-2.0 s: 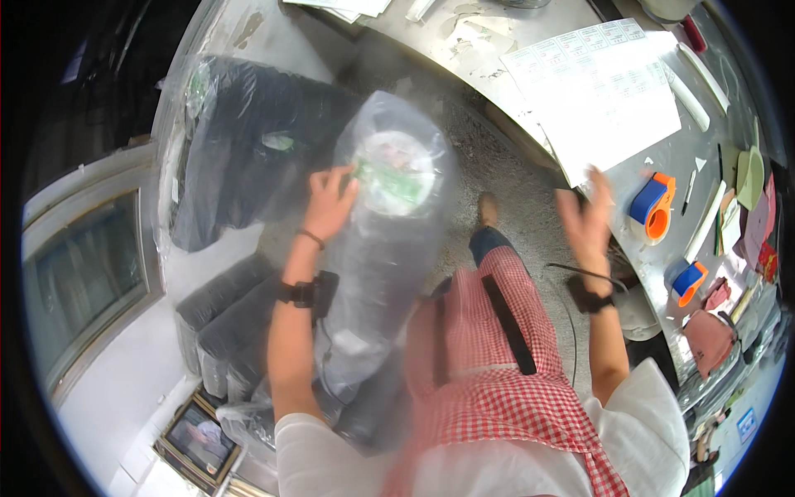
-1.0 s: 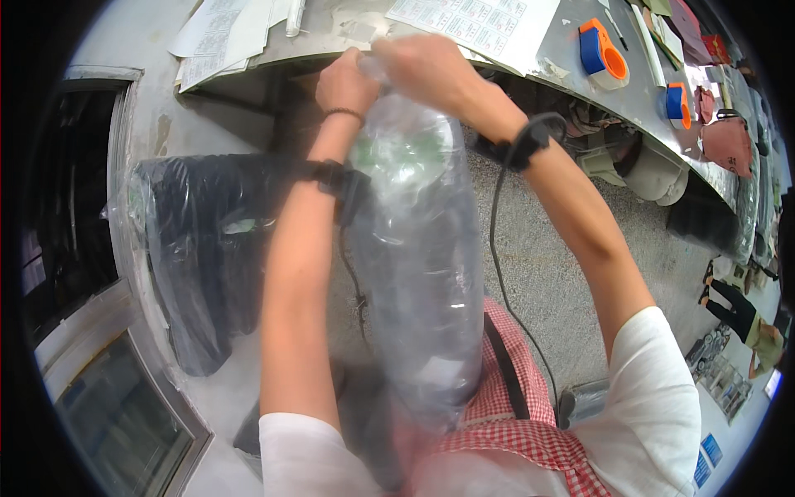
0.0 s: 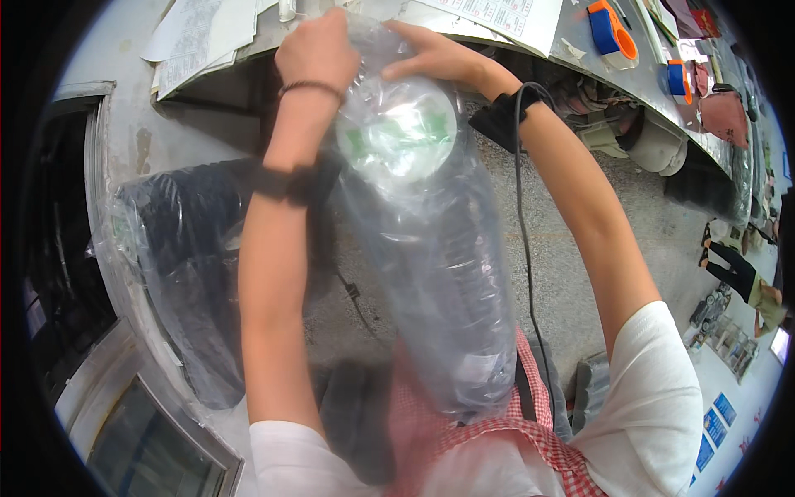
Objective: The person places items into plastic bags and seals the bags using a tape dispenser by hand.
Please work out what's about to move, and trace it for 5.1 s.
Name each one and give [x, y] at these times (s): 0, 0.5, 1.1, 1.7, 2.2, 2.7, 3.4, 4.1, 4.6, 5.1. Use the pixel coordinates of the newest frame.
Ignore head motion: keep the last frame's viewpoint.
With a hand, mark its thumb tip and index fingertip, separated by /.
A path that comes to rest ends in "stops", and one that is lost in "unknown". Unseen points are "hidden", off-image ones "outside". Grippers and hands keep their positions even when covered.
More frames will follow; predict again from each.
clear plastic bag of dark rolls: [425, 226] [417, 218] [432, 214] [447, 202] [446, 204] [442, 215] [434, 213] [448, 217] [492, 212] [522, 182]
left hand: [347, 46]/[327, 33] [339, 56]/[333, 37] [400, 65]/[396, 50] [413, 52]/[402, 45] [412, 53]/[409, 50] [428, 52]/[410, 48] [419, 47]/[404, 46] [405, 74]/[401, 49] [405, 104]/[428, 89] [452, 137]/[455, 104]
right hand: [377, 79]/[373, 34] [364, 33]/[371, 10] [391, 30]/[405, 10] [424, 72]/[407, 26] [419, 58]/[418, 38] [416, 54]/[413, 32] [399, 79]/[401, 46] [404, 67]/[399, 45] [445, 137]/[448, 125] [594, 32]/[610, 40]

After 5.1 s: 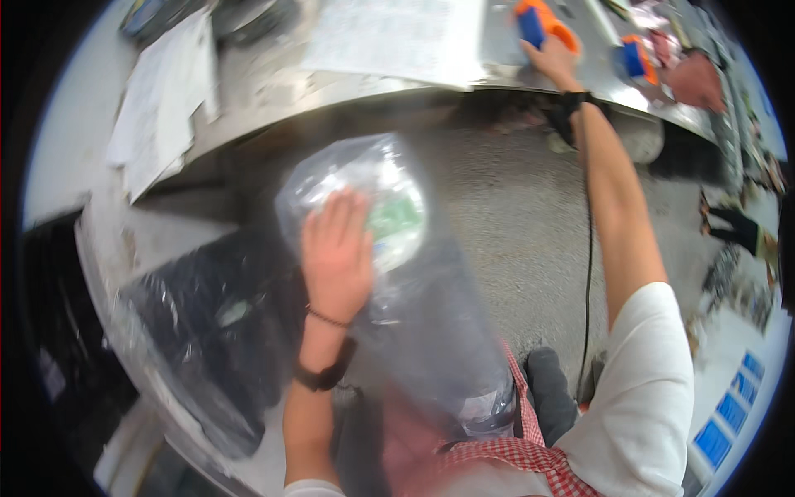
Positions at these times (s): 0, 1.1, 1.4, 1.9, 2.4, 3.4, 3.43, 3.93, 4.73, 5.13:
clear plastic bag of dark rolls: [407, 286] [306, 377] [306, 377] [359, 330] [391, 336] [388, 335] [388, 335] [388, 335] [420, 313] [400, 313]
blue and orange tape dispenser: [545, 30] [269, 248] [264, 244] [271, 253] [301, 271] [376, 351] [379, 350] [398, 342] [516, 447] [477, 406]
left hand: [357, 235]/[353, 200] [230, 277]/[248, 276] [232, 163]/[251, 174] [279, 154]/[285, 157] [306, 203]/[321, 194] [468, 490]/[484, 483] outside/[481, 490] [475, 449]/[477, 445] [476, 399]/[480, 396] [454, 405]/[456, 404]
right hand: [516, 38]/[537, 40] [265, 286]/[276, 253] [260, 297]/[269, 264] [241, 282]/[260, 263] [272, 313]/[290, 296] [378, 419]/[384, 388] [381, 419]/[387, 388] [405, 427]/[407, 392] [521, 478]/[526, 459] [477, 426]/[487, 410]

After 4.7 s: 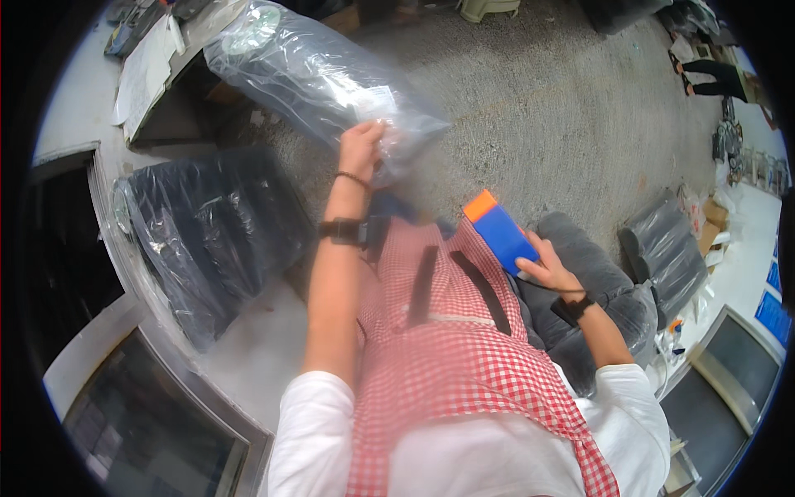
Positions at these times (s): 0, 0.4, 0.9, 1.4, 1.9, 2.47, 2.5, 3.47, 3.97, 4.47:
clear plastic bag of dark rolls: [325, 89] [310, 95] [292, 95] [291, 95] [288, 41] [328, 86] [327, 85] hidden hidden hidden
blue and orange tape dispenser: [501, 234] [438, 201] outside outside outside stops
left hand: [380, 120]/[388, 122] [360, 134]/[367, 141] [350, 155]/[355, 166] [347, 136]/[332, 142] [370, 57]/[337, 76] [423, 212]/[421, 223] [425, 213]/[422, 219] unknown
right hand: [514, 260]/[513, 232] [425, 197]/[440, 186] outside outside [220, 41]/[208, 44] [285, 0]/[294, 10] outside/[297, 10] outside [153, 21]/[154, 53] [55, 199]/[62, 190]

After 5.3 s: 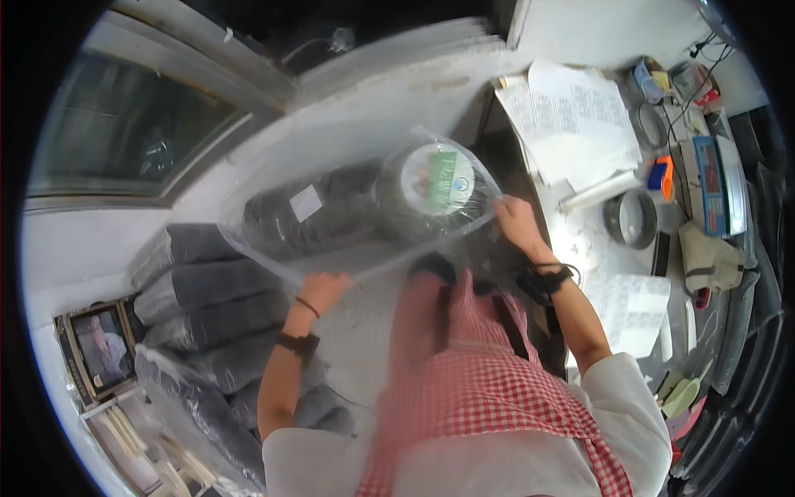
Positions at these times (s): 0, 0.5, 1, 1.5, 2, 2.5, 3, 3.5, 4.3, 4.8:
clear plastic bag of dark rolls: [360, 209] [429, 301] [436, 334] [442, 351] [415, 352] [400, 349] [402, 341] [399, 334] [411, 337] [410, 335]
left hand: [344, 285]/[338, 285] [415, 388]/[424, 381] [309, 341]/[300, 335] [295, 386]/[294, 386] [505, 386]/[523, 372] [515, 373]/[526, 344] [505, 376]/[517, 355] [487, 355]/[495, 345] [485, 357]/[502, 342] [487, 354]/[493, 345]
right hand: [494, 200]/[497, 208] [569, 326]/[571, 333] [565, 350]/[575, 342] [565, 373]/[568, 373] [550, 352]/[556, 351] [527, 338]/[528, 327] [492, 343]/[486, 334] [497, 361]/[494, 359] [502, 386]/[497, 381] [493, 366]/[495, 362]

